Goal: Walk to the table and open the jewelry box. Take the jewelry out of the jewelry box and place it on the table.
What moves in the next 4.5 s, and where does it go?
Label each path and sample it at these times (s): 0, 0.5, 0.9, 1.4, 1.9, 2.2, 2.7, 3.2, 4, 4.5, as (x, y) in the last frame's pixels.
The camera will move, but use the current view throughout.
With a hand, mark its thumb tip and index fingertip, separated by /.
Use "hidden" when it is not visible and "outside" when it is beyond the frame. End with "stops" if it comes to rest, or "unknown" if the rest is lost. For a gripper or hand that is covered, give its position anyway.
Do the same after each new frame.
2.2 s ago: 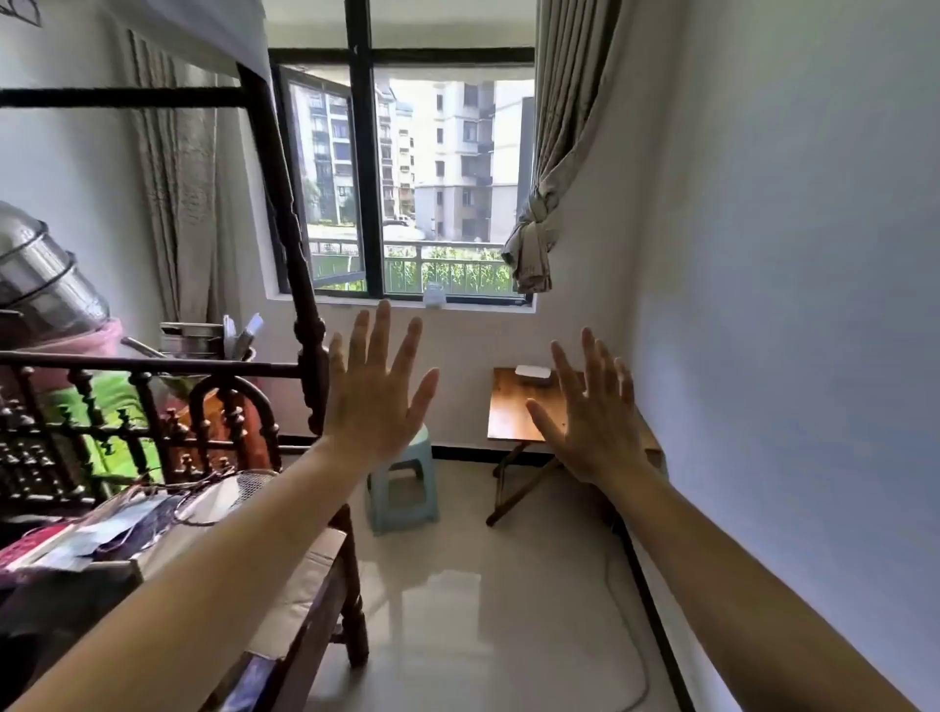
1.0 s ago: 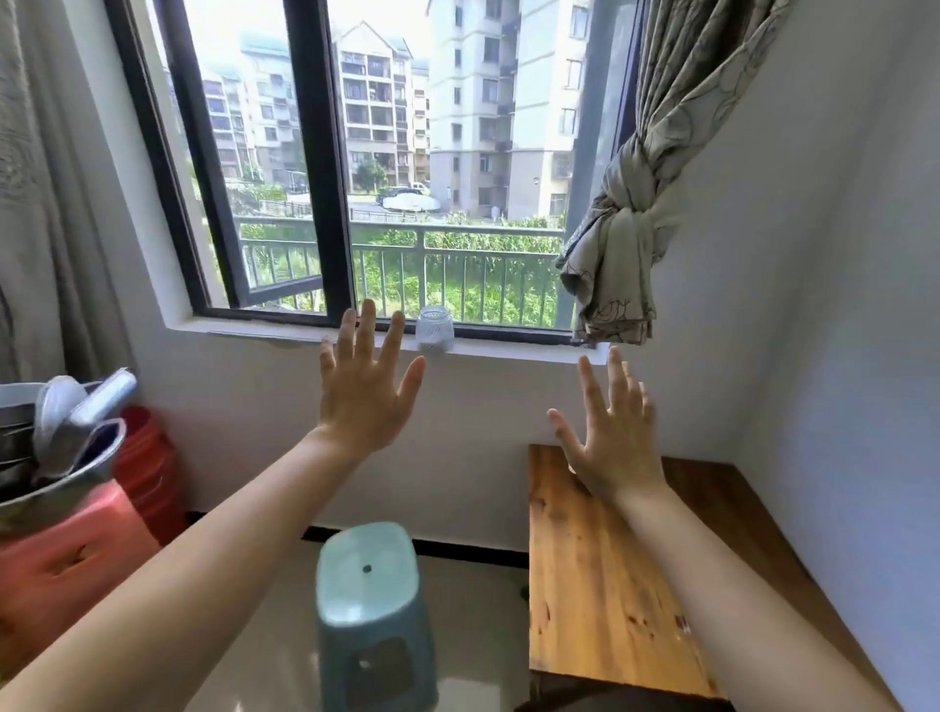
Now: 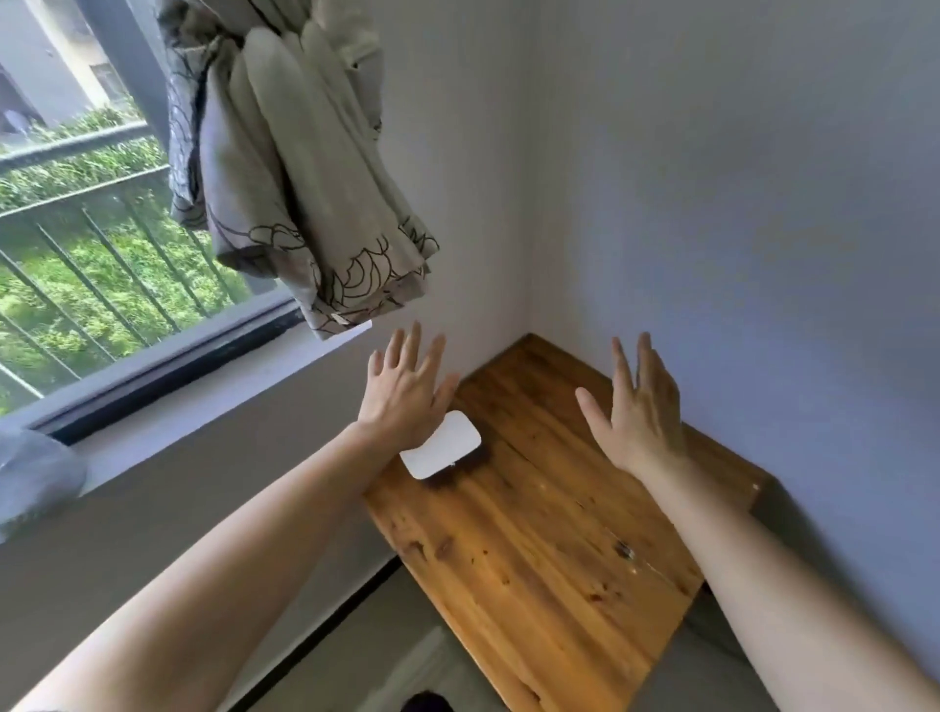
clear jewelry box with white lid: (442, 448) (442, 448) (442, 448) (458, 448) (460, 521) (454, 536) (451, 539) (453, 519) stops
left hand: (456, 372)/(439, 334) (470, 395)/(467, 376) (436, 444)/(424, 425) (437, 453)/(429, 438) (439, 518)/(446, 496) (435, 559)/(443, 509) (432, 542)/(442, 506) (432, 471)/(436, 467) (436, 519)/(446, 514) (436, 516)/(445, 515)
right hand: (582, 386)/(618, 340) (560, 401)/(597, 378) (492, 451)/(511, 436) (484, 454)/(503, 442) (486, 540)/(518, 532) (482, 556)/(517, 551) (474, 560)/(512, 549) (471, 560)/(497, 542) (476, 539)/(494, 520) (467, 524)/(468, 524)

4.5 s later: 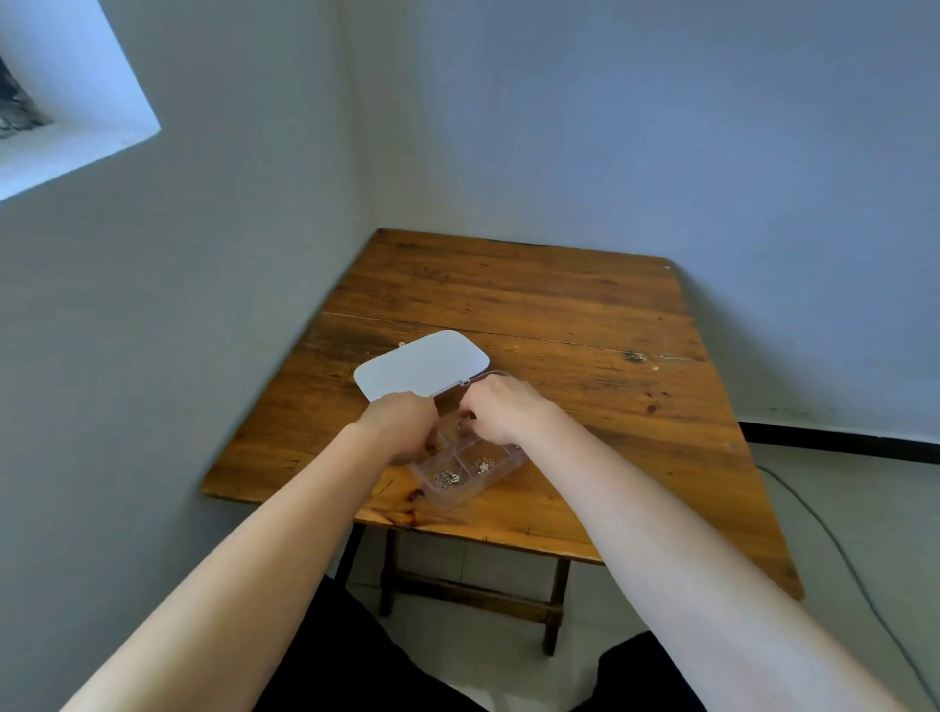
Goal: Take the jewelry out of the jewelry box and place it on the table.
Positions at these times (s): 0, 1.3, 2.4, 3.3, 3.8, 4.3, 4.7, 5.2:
gold necklace with red pendant: hidden (463, 339) (662, 469) stops
silver necklace with large ornate pendant: hidden (614, 289) (698, 463) stops
thin silver chain necklace: (449, 476) (449, 476) hidden hidden hidden hidden (444, 467) (456, 453)
silver necklace with small pendant: (483, 467) (483, 467) hidden hidden hidden hidden (483, 457) (508, 445)
left hand: (418, 443)/(427, 437) (455, 261)/(460, 266) (615, 406)/(609, 409) (455, 493)/(460, 488) (436, 496)/(448, 481) (437, 491)/(437, 483) (441, 485)/(433, 473) (454, 455)/(443, 455)
right hand: (476, 418)/(471, 422) (624, 258)/(619, 263) (714, 430)/(697, 431) (515, 479)/(482, 440) (488, 480)/(469, 470) (478, 479)/(467, 464) (470, 474)/(469, 459) (490, 426)/(487, 419)

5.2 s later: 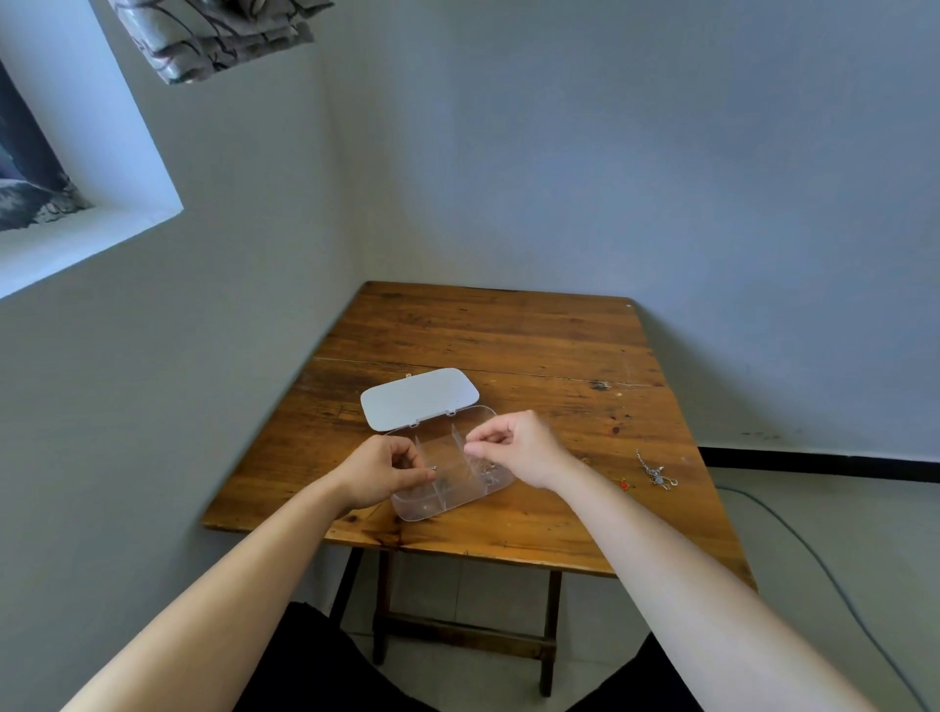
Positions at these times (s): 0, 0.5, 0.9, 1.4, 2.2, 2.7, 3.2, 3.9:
thin silver chain necklace: (436, 473) (513, 370) (566, 373) (561, 413) stops
silver necklace with small pendant: (482, 462) (616, 389) (667, 362) (624, 424) stops
silver necklace with round stone pendant: (495, 468) (495, 468) (495, 468) (495, 468) (495, 468) hidden hidden (535, 391)
left hand: (434, 475)/(425, 476) (509, 368)/(499, 372) (585, 341)/(578, 344) (561, 404)/(563, 405) (431, 431)/(436, 416) (412, 449)/(421, 425) (409, 456)/(419, 427) (420, 439)/(428, 417)
right hand: (465, 447)/(463, 441) (624, 360)/(620, 348) (682, 332)/(681, 322) (625, 409)/(618, 400) (521, 439)/(502, 429) (483, 469)/(487, 462) (494, 467)/(488, 453) (537, 374)/(530, 379)

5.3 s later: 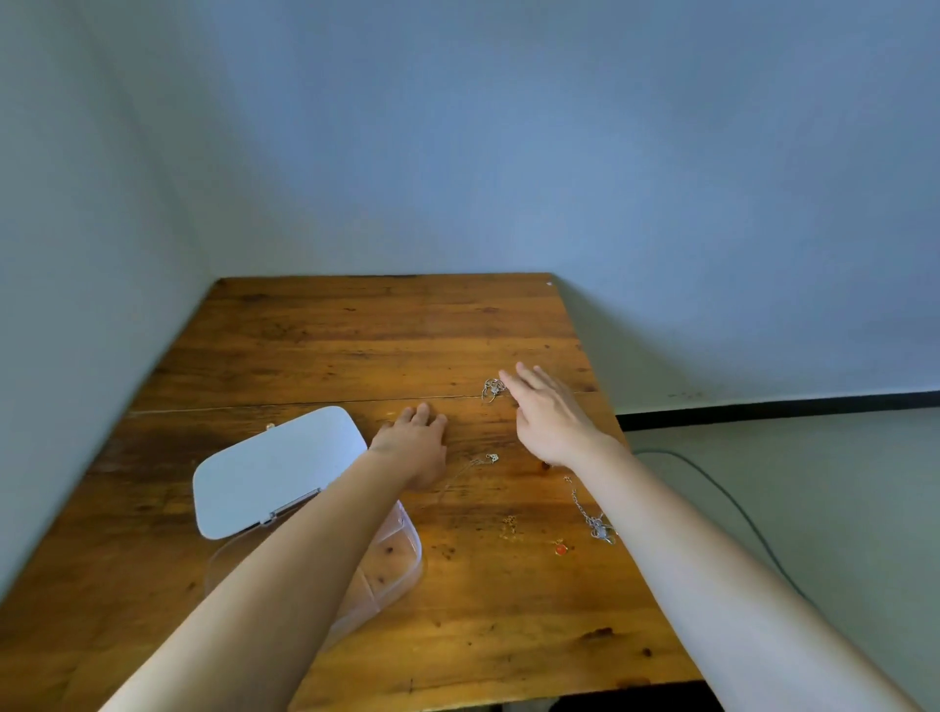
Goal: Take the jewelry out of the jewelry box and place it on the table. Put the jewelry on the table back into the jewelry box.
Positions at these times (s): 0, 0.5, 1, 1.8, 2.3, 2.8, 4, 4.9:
gold necklace with red pendant: (560, 548) (560, 548) (560, 548) (553, 553) (425, 539) (259, 521) (254, 587) (264, 579)
silver necklace with large ornate pendant: (596, 526) (596, 526) (596, 526) (589, 528) (599, 530) hidden (314, 557) (320, 552)
left hand: (443, 443)/(440, 411) (501, 523)/(495, 474) (518, 590)/(532, 523) (489, 579)/(506, 555) (443, 498)/(455, 503) (219, 473)/(236, 465) (227, 502)/(233, 487) (493, 483)/(501, 440)
right hand: (526, 407)/(506, 363) (580, 493)/(573, 446) (593, 554)/(617, 508) (600, 550)/(601, 549) (619, 474)/(610, 471) (467, 374)/(456, 386) (346, 477)/(333, 464) (550, 465)/(558, 427)

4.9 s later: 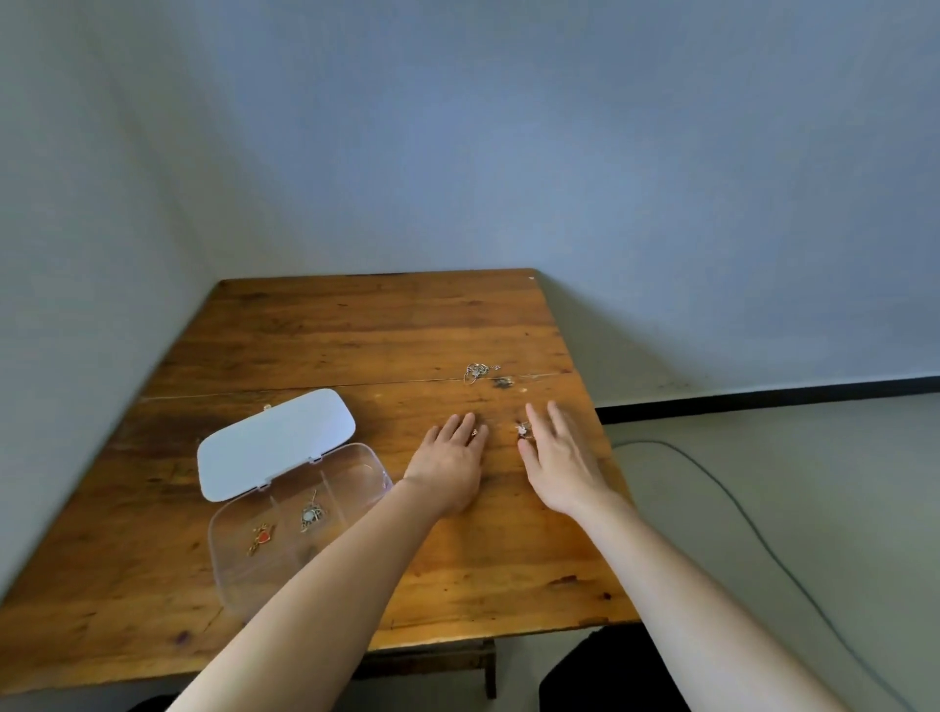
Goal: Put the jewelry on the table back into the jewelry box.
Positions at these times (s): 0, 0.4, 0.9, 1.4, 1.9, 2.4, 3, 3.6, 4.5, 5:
thin silver chain necklace: (476, 432) (464, 441) (447, 454) (425, 472) (297, 419) (282, 471) (317, 539) (256, 543) stops
silver necklace with small pendant: (523, 432) (524, 445) (526, 463) (528, 482) (477, 461) (419, 438) (352, 487) (298, 482) stops
left hand: (471, 455)/(480, 417) (447, 480)/(449, 443) (445, 496)/(459, 497) (427, 448)/(437, 439) (276, 382)/(278, 377) (258, 420)/(263, 415) (310, 532)/(320, 519) (261, 484)/(258, 464) (223, 455)/(215, 439) (398, 412)/(393, 386)
right hand: (523, 438)/(532, 404) (540, 463)/(521, 433) (531, 478)/(517, 458) (527, 485)/(525, 456) (528, 499)/(529, 496) (411, 434)/(414, 424) (369, 467)/(357, 457) (416, 474)/(414, 473) (385, 449)/(371, 432) (468, 379)/(488, 359)

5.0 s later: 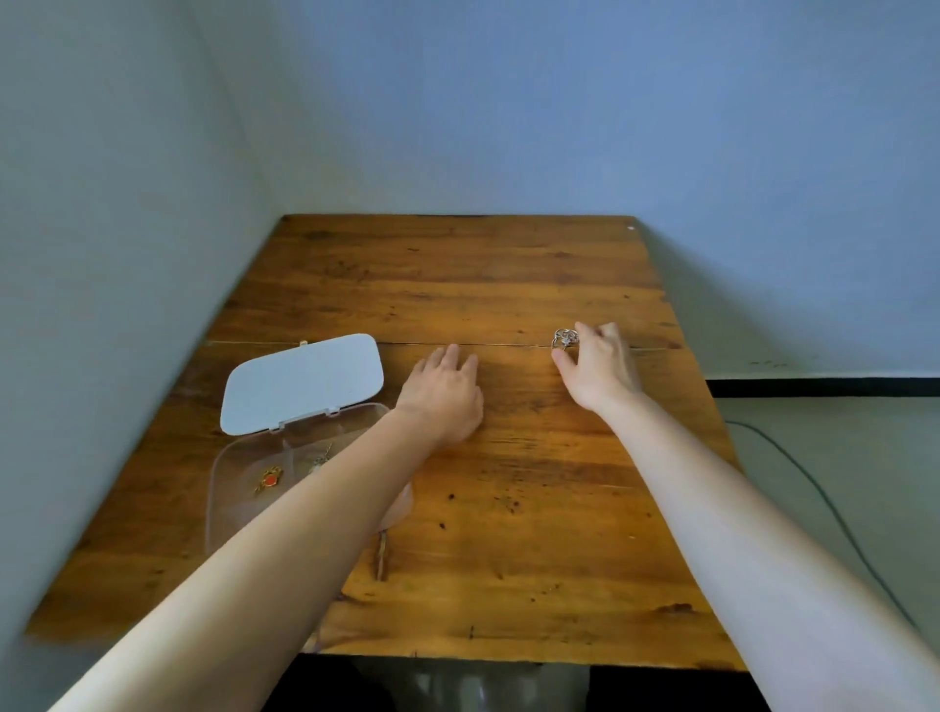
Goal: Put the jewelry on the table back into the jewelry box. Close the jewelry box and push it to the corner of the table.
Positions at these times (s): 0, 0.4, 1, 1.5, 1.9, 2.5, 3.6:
clear jewelry box with white lid: (305, 440) (305, 440) (305, 440) (305, 440) (300, 460) (272, 469) (181, 424)
silver necklace with round stone pendant: (566, 339) (554, 326) (535, 284) stops
left hand: (477, 381)/(470, 349) (476, 375)/(472, 349) (476, 378)/(471, 348) (366, 354)/(358, 319) (239, 401)/(201, 388) (172, 407)/(183, 393) (244, 446)/(201, 405)
right hand: (557, 347)/(581, 325) (562, 301)/(553, 315) (554, 301)/(553, 295) (482, 357)/(483, 337) (388, 431)/(394, 405) (395, 421)/(394, 414) (402, 466)/(389, 446)

